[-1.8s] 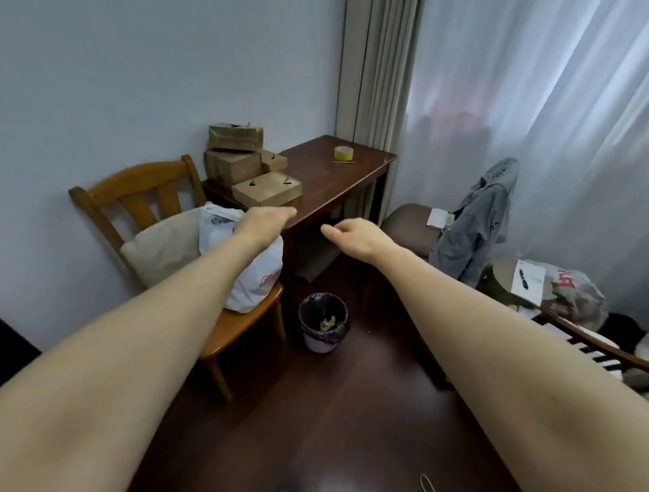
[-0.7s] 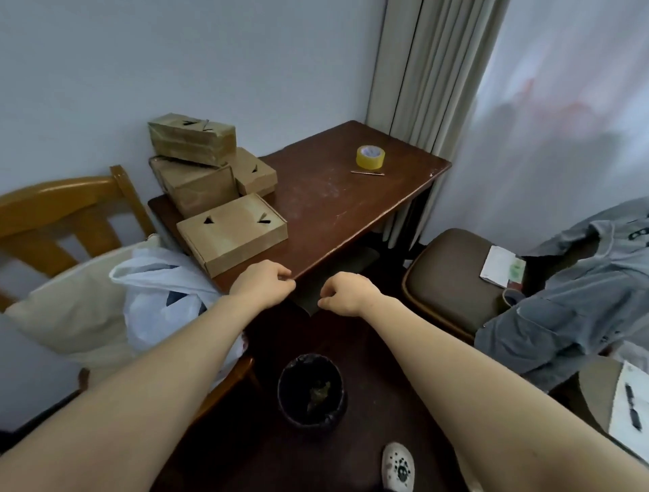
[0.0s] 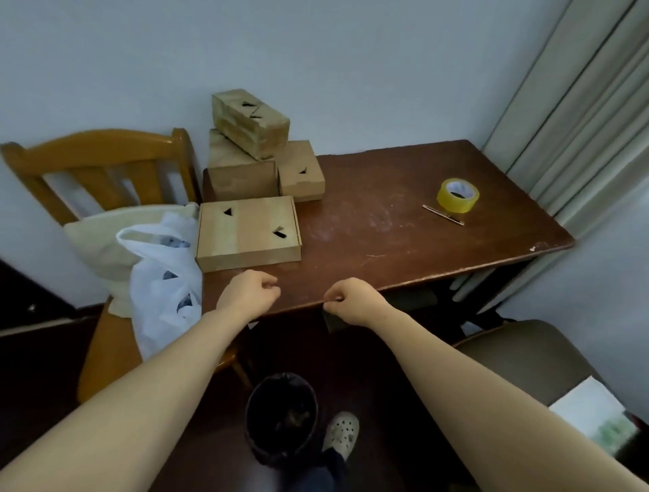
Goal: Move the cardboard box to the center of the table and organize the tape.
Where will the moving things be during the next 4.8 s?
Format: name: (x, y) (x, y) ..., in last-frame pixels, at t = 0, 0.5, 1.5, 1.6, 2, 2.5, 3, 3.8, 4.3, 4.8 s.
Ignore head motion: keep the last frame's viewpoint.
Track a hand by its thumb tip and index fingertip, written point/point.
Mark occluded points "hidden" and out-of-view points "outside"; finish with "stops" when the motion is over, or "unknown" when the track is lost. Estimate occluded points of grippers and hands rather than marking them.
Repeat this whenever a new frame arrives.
flat wide cardboard box: (248, 232) (248, 232) (301, 237) (312, 233) (334, 221) (334, 215) stops
left hand: (279, 285)/(277, 277) (228, 237)/(218, 231) (287, 256)/(263, 268) (298, 251)/(274, 260) (312, 236)/(286, 240) (334, 230)/(295, 210) (333, 230)/(297, 211) (337, 224)/(308, 196) (345, 215)/(303, 196) (371, 229)/(345, 202)
right hand: (325, 302)/(323, 298) (308, 239)/(305, 235) (349, 228)/(351, 233) (360, 226)/(361, 230) (381, 212)/(373, 209) (324, 219)/(310, 198) (318, 222)/(307, 203) (334, 218)/(314, 201) (351, 195)/(335, 195) (356, 213)/(362, 214)

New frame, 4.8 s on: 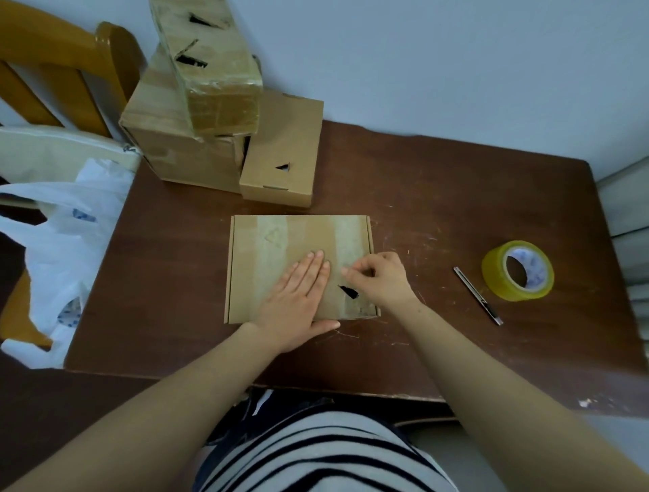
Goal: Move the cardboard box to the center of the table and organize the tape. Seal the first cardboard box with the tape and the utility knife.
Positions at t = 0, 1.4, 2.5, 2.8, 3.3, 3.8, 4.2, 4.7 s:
yellow tape roll: (518, 271) (518, 271) (518, 271) (518, 271) (519, 270) (456, 227) (440, 215) (437, 243)
left hand: (343, 318)/(325, 255) (343, 320)/(351, 273) (340, 320)/(321, 274) (349, 326)/(334, 264) (359, 309)/(353, 296) (422, 252)/(408, 200) (430, 242)/(444, 151) (415, 192)/(453, 204)
right hand: (340, 271)/(351, 271) (351, 297)/(369, 266) (343, 285)/(378, 255) (347, 285)/(384, 253) (501, 300)/(519, 273) (453, 230)/(453, 216) (418, 251)/(434, 197) (451, 258)/(428, 228)

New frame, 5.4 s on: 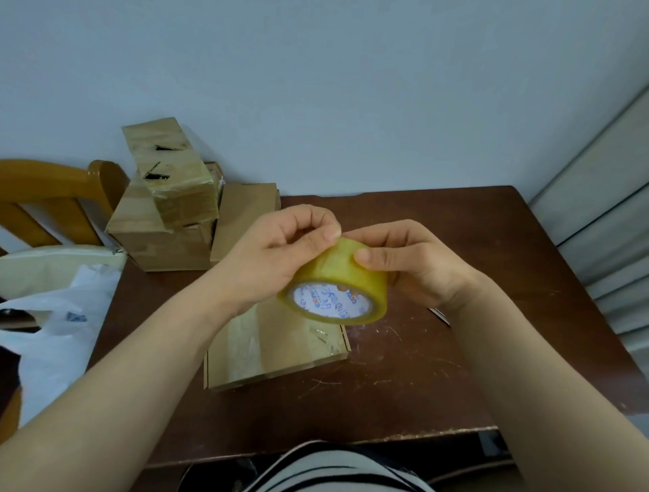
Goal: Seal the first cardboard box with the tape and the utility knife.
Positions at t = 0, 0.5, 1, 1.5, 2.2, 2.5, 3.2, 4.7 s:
yellow tape roll: (334, 282) (331, 282) (342, 275) (349, 278) (366, 280) (386, 292) (423, 297) (474, 265)
left hand: (339, 232)/(340, 243) (318, 224)/(327, 235) (314, 226)/(311, 231) (331, 246)/(332, 243) (322, 243)/(325, 251) (328, 246)/(330, 254) (320, 251)/(321, 260) (350, 263)/(358, 270)
right hand: (353, 257)/(326, 245) (345, 235)/(323, 235) (327, 244)/(316, 236) (326, 242)/(329, 243) (356, 286)/(347, 255) (374, 286)/(364, 270) (404, 278)/(402, 284) (427, 260)/(426, 253)

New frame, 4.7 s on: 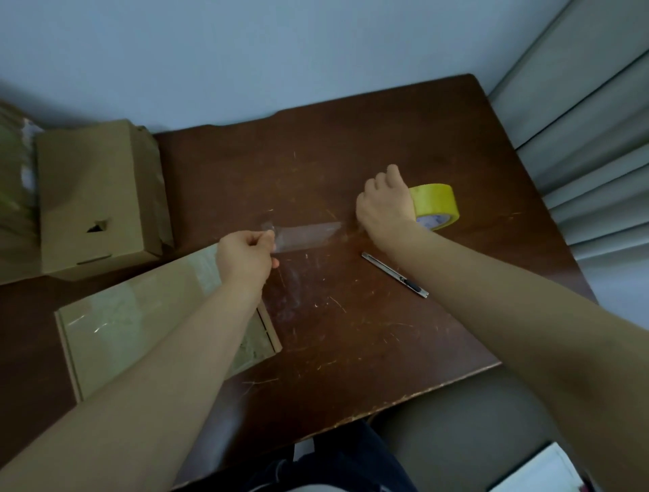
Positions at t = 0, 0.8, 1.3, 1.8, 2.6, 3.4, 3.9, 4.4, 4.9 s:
slim metal utility knife: (394, 275) (391, 274) (372, 281) (364, 271) (347, 255) (341, 289) (342, 297) (343, 306) (344, 316)
clear tape strip: hidden hidden hidden hidden hidden (264, 233) (262, 277) (228, 315) (228, 349)
left hand: (266, 229)/(275, 240) (269, 232)/(275, 240) (271, 237)/(273, 240) (271, 238)/(274, 241) (268, 238)/(272, 243) (250, 237)/(259, 241) (252, 281)/(261, 282) (192, 316)/(197, 317) (199, 353)/(198, 368)
right hand: (366, 206)/(366, 192) (403, 285)/(405, 270) (373, 299)/(367, 285) (372, 284)/(363, 298) (351, 255)/(353, 261) (345, 291)/(342, 286) (321, 231)/(287, 247) (256, 311)/(260, 303) (250, 332)/(257, 337)

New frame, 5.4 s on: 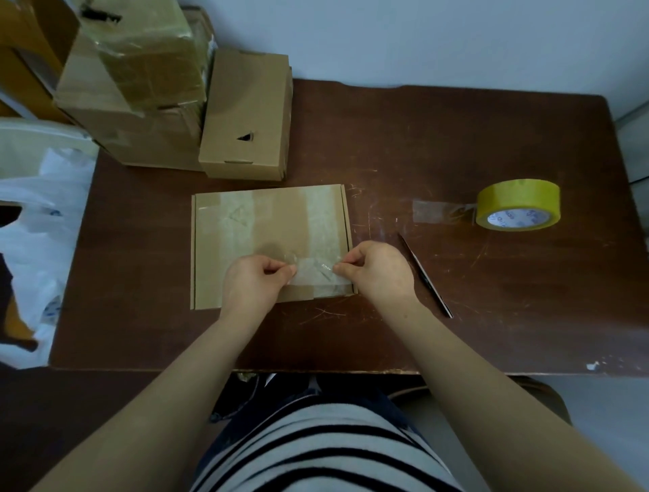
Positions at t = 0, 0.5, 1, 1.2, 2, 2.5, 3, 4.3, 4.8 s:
left hand: (295, 264)/(292, 273) (292, 266)/(279, 265) (288, 325)/(306, 267) (291, 321)/(302, 263) (295, 321)/(306, 261) (293, 324)/(300, 262) (264, 236)/(232, 198) (422, 211)/(422, 197) (421, 211)/(418, 196)
right hand: (334, 261)/(343, 264) (335, 264)/(361, 244) (322, 306)/(329, 263) (324, 310)/(332, 264) (315, 310)/(316, 265) (335, 311)/(325, 262) (292, 252)/(299, 212) (469, 193)/(479, 195) unknown

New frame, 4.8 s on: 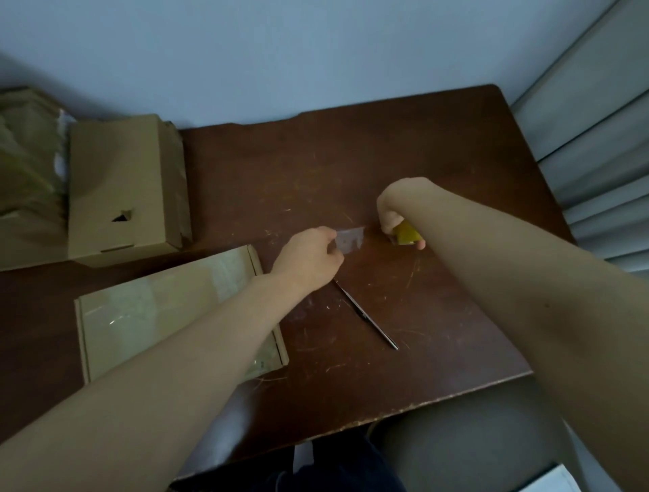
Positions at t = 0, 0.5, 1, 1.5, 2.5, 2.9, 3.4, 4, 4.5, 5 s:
yellow tape roll: (429, 220) (424, 224) (433, 225) (435, 272) (449, 232) (435, 231) stops
slim metal utility knife: (365, 313) (365, 313) (365, 313) (365, 313) (365, 313) (365, 313) (352, 298) (338, 255) (335, 294) (341, 304)
clear tape strip: hidden hidden hidden hidden hidden hidden hidden hidden (308, 252) (296, 242)
left hand: (336, 248)/(333, 230) (329, 239)/(323, 212) (349, 244)/(355, 233) (319, 230)/(322, 233) (286, 226)/(288, 230) (285, 236)/(288, 239) (286, 235)/(290, 240) (288, 233)/(291, 240) (288, 240)/(294, 243) (272, 230)/(278, 232)

